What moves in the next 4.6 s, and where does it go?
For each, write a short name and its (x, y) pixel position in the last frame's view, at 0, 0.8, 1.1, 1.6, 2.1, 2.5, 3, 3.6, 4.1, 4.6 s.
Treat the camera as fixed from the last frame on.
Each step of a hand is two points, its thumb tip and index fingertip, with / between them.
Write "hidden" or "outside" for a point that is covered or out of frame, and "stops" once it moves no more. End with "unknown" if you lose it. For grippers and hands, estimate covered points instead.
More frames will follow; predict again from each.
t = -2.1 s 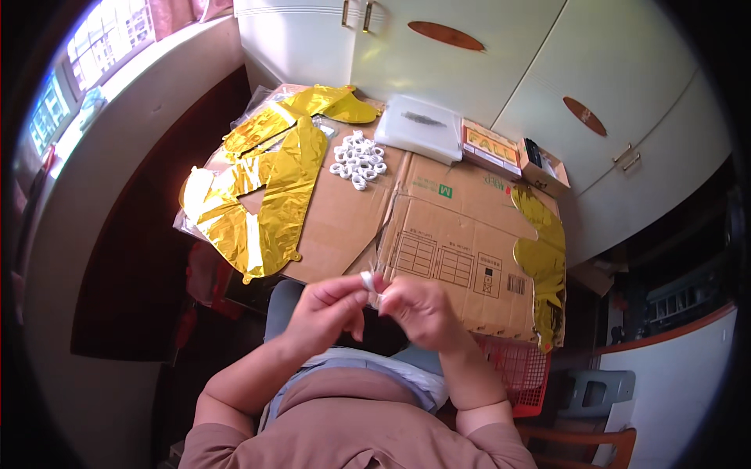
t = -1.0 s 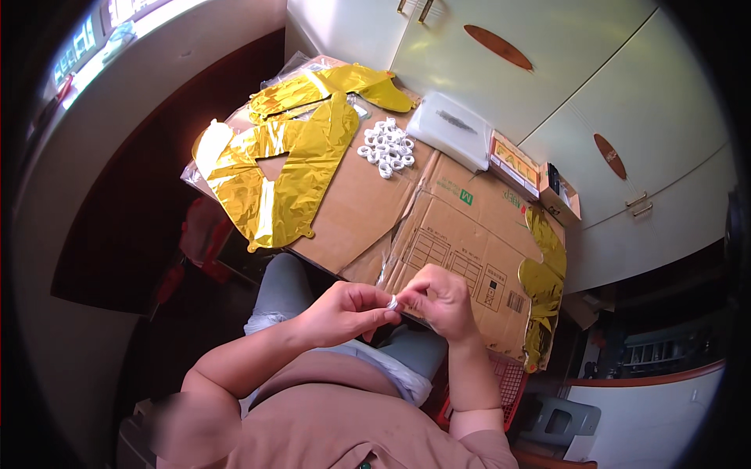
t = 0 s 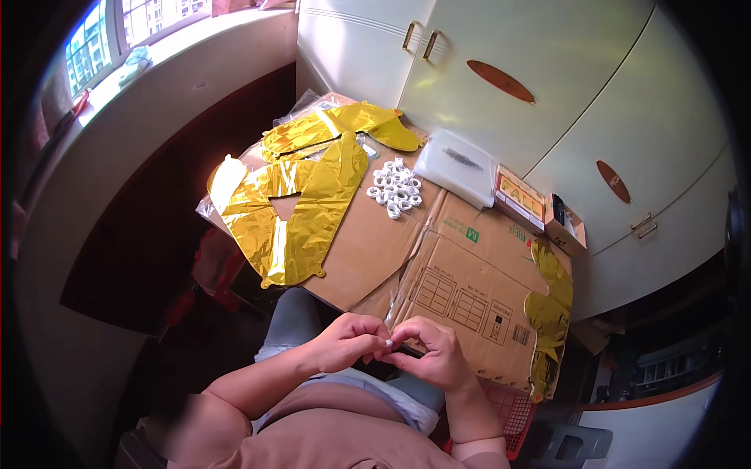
white ribbon coil: (388, 344) (379, 337) (375, 343) (368, 325) (358, 284) (370, 203) stops
left hand: (386, 341)/(386, 351) (380, 305)/(382, 338) (374, 298)/(378, 340) (354, 288)/(372, 314) (335, 264)/(352, 271) (326, 286)/(334, 280) (288, 322)/(293, 322) (310, 347)/(310, 343) (364, 365)/(368, 362) (356, 338)/(371, 341)
right hand: (390, 356)/(398, 341) (381, 346)/(390, 335) (381, 350)/(389, 342) (378, 331)/(383, 325) (368, 283)/(370, 277) (371, 198)/(374, 196) (380, 295)/(379, 292) (334, 363)/(337, 363) (374, 362)/(352, 333) (385, 357)/(386, 354)

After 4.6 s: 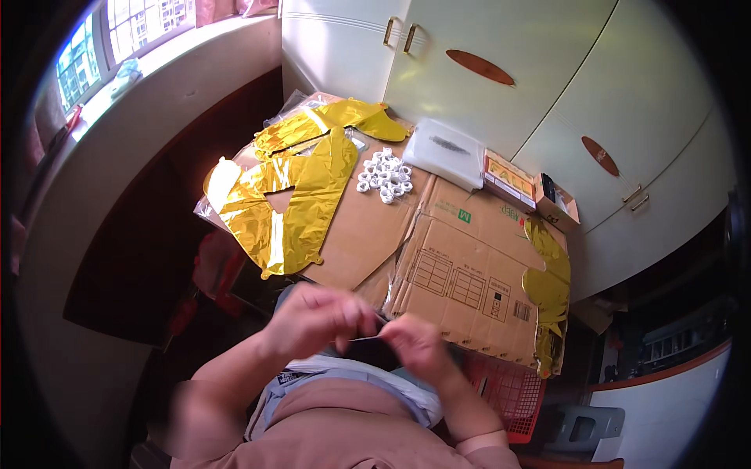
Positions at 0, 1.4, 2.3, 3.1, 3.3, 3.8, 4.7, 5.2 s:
white ribbon coil: (371, 333) (384, 354) (412, 337) (411, 296) (404, 271) (399, 283) (419, 303) (399, 313)
left hand: (353, 311)/(369, 315) (373, 350)/(384, 356) (405, 336)/(420, 345) (404, 299)/(416, 301) (402, 286)/(413, 285) (393, 278)/(412, 281) (415, 303)/(425, 304) (396, 305)/(398, 313)
right hand: (385, 335)/(386, 332) (393, 324)/(396, 323) (428, 299)/(427, 302) (430, 281)/(428, 286) (421, 297)/(419, 301) (399, 301)/(401, 305) (441, 292)/(442, 281) (402, 318)/(405, 307)

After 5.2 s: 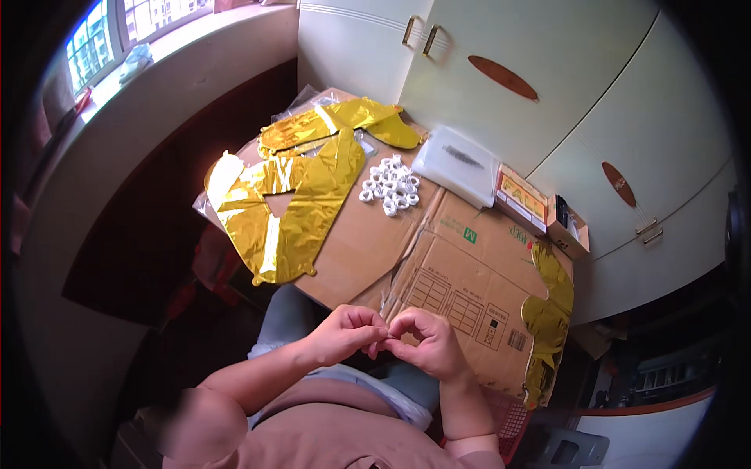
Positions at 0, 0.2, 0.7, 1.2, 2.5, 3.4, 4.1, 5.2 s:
white ribbon coil: (386, 338) (374, 322) (377, 205) stops
white ribbon coil: hidden hidden hidden hidden hidden hidden (358, 384) (359, 313)
left hand: (384, 330)/(385, 338) (363, 299)/(369, 300) (310, 282)/(318, 278) (291, 340)/(294, 336) (292, 350)/(293, 349) (317, 350)/(317, 347) (342, 391)/(347, 397) (351, 316)/(367, 327)
right hand: (388, 344)/(393, 334) (374, 313)/(378, 308) (378, 194)/(383, 193) (358, 373)/(361, 371) (315, 358)/(315, 357) (323, 344)/(323, 343) (391, 354)/(390, 356) (362, 365)/(369, 367)

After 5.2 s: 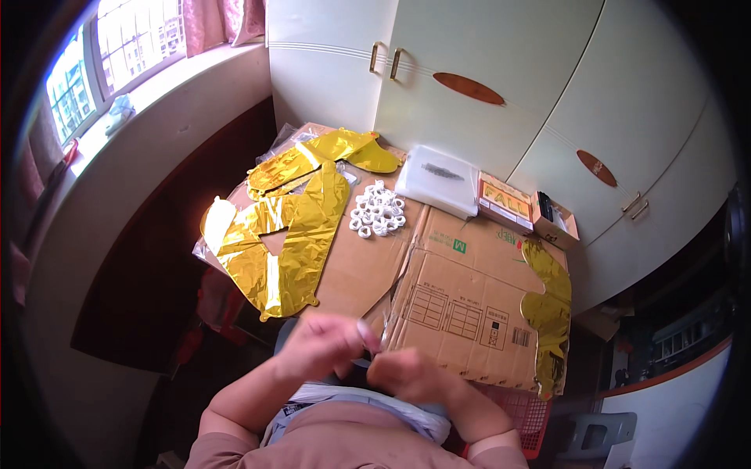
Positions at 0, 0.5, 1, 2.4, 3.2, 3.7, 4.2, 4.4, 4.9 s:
white ribbon coil: (364, 332) (387, 360) (402, 382) (386, 336) (381, 322) (383, 345) (371, 319) (368, 328) (373, 360)
left hand: (357, 335)/(372, 343) (378, 362)/(389, 369) (392, 389)/(399, 393) (378, 343)/(391, 345) (375, 327)/(390, 325) (377, 345)/(390, 349) (364, 336)/(378, 316) (361, 346)/(372, 332) (372, 365)/(372, 371)
right hand: (373, 379)/(380, 380) (400, 328)/(400, 333) (409, 332)/(412, 335) (389, 326)/(392, 329) (384, 333)/(392, 331) (387, 358)/(381, 339) (379, 336)/(362, 323) (381, 346)/(369, 339) (379, 369)/(379, 354)

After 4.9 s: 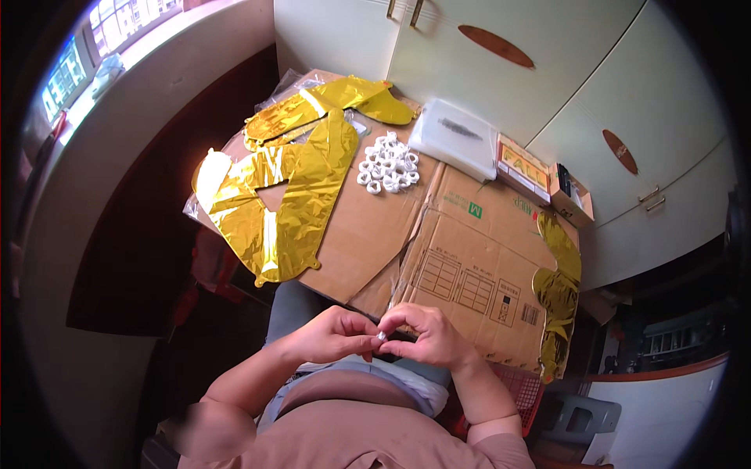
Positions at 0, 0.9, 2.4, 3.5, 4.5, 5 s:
white ribbon coil: (381, 337) (385, 193) stops
white ribbon coil: hidden hidden hidden (389, 380) (358, 342) (395, 377)
left hand: (379, 341)/(379, 347) (340, 269)/(348, 260) (334, 353)/(333, 347) (379, 395)/(388, 395) (352, 342)/(366, 347) (379, 376)/(387, 375)
right hand: (386, 345)/(388, 330) (387, 184)/(394, 186) (339, 343)/(340, 343) (391, 346)/(395, 347) (377, 354)/(377, 355) (395, 341)/(395, 345)

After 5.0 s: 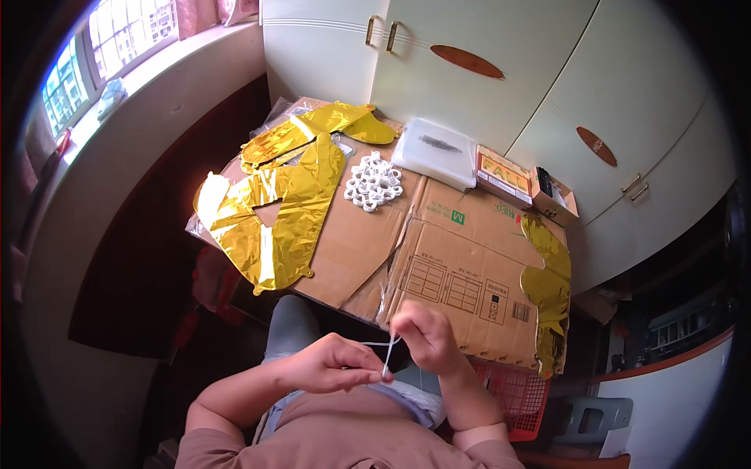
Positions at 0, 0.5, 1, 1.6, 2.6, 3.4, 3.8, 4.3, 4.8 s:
white ribbon coil: (386, 368) (374, 341) (361, 294) (371, 306) (374, 301) (365, 314) (390, 215) (380, 210) (380, 210)
left hand: (371, 367)/(378, 366) (364, 347)/(370, 347) (358, 303)/(367, 305) (370, 314)/(381, 307) (370, 307)/(382, 301) (349, 281)/(368, 306) (337, 285)/(346, 277) (305, 332)/(311, 328) (306, 355)/(308, 352)
right hand: (385, 334)/(385, 339) (382, 344)/(385, 346) (368, 356)/(368, 356) (380, 337)/(382, 343) (379, 321)/(385, 320) (371, 320)/(379, 311) (391, 210)/(396, 210) (384, 342)/(384, 341) (338, 369)/(342, 369)

